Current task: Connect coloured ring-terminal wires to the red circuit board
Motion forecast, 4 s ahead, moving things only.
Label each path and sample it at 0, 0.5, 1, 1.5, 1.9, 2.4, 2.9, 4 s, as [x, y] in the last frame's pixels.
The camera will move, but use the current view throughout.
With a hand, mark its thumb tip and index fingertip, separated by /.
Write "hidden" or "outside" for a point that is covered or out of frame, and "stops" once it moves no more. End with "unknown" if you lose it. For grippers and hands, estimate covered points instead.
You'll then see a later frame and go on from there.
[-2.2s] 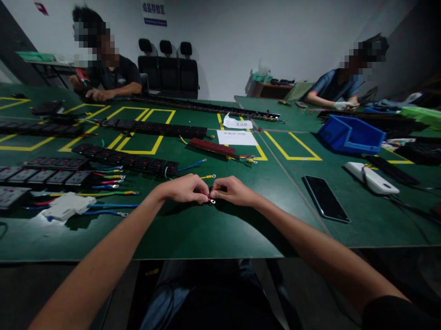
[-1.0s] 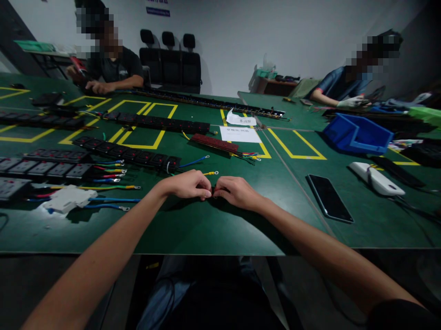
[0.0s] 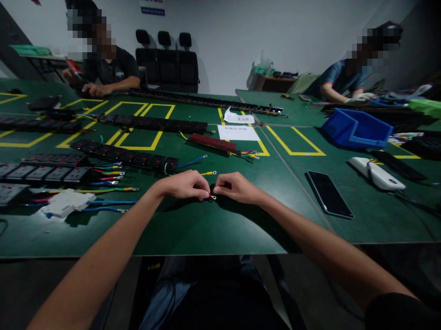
right hand: [213, 191]/[219, 194] [212, 192]/[216, 195] [213, 193]/[217, 196] [211, 193]/[216, 195] [213, 194]/[216, 196] [213, 195]/[216, 197] [215, 197]/[217, 202] [214, 196]/[216, 201]

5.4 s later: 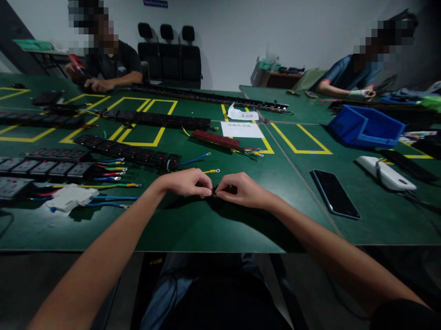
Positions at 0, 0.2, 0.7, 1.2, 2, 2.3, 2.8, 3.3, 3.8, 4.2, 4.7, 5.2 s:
left hand: [211, 196]/[208, 198] [211, 197]/[208, 198] [211, 197]/[209, 199] [211, 197]/[209, 199] [210, 197]/[209, 199] [210, 197]/[209, 200] [210, 198]/[210, 200] [210, 197]/[209, 199] [209, 197]/[209, 200] [209, 196]/[209, 200] [209, 197]/[210, 200] [214, 186]/[211, 190]
right hand: [218, 194]/[217, 198] [218, 196]/[217, 197] [219, 194]/[219, 195] [217, 195]/[218, 197] [218, 195]/[218, 197] [218, 195]/[218, 197] [217, 195]/[216, 198] [216, 195]/[216, 198] [215, 196]/[216, 199] [216, 196]/[216, 200] [215, 196]/[216, 199] [232, 163]/[232, 166]

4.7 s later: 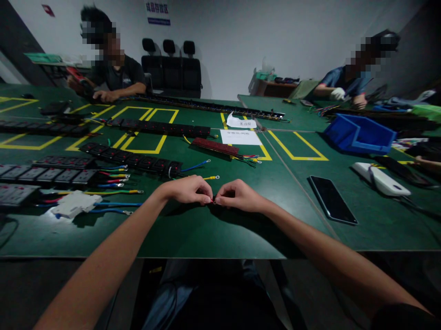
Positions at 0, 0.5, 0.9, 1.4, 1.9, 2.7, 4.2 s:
red ring-terminal wire: [212, 202] [213, 192] [194, 161] [193, 150] [206, 170] [213, 183] hidden
left hand: [210, 203]/[210, 206] [214, 192]/[211, 196] [207, 162]/[204, 160] [197, 150]/[194, 152] [213, 172]/[215, 171] [201, 166]/[199, 162] [197, 175]/[195, 157]
right hand: [216, 201]/[216, 205] [232, 169]/[231, 172] [250, 156]/[249, 154] [260, 153]/[259, 153] [259, 151]/[260, 141] [214, 185]/[210, 185] [228, 167]/[226, 167]

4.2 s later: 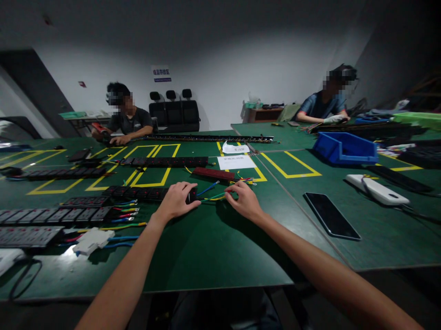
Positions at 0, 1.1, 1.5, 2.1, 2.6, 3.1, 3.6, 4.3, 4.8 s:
yellow ring-terminal wire: [214, 199] [215, 199] [215, 196] [219, 193] [211, 196] [208, 185] [210, 188] [218, 198] [220, 197]
green ring-terminal wire: [214, 204] [214, 203] [217, 201] [217, 200] [219, 195] [218, 200] [212, 199] stops
left hand: [200, 202]/[197, 186] [202, 201]/[198, 191] [202, 200]/[199, 191] [209, 202]/[212, 193] [208, 201]/[207, 199] [210, 203]/[202, 200] [209, 198]/[204, 199] [211, 207]/[203, 199] [212, 205]/[204, 196]
right hand: [227, 192]/[225, 192] [226, 192]/[227, 196] [226, 192]/[227, 189] [230, 187]/[230, 184] [230, 191]/[229, 185] [229, 190]/[229, 187] [217, 202]/[216, 183] [216, 204]/[213, 191] [216, 204]/[214, 195]

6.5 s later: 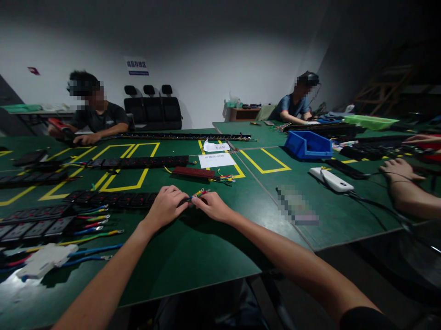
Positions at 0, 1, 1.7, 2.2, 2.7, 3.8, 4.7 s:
left hand: [189, 203]/[188, 200] [189, 203]/[189, 200] [187, 199]/[187, 199] [190, 202]/[190, 200] [188, 202]/[187, 201] [189, 199]/[189, 200] [173, 201]/[174, 188]
right hand: [192, 199]/[200, 211] [192, 198]/[198, 211] [193, 199]/[193, 201] [194, 198]/[201, 208] [194, 198]/[201, 209] [194, 199]/[198, 205] [197, 201]/[195, 200]

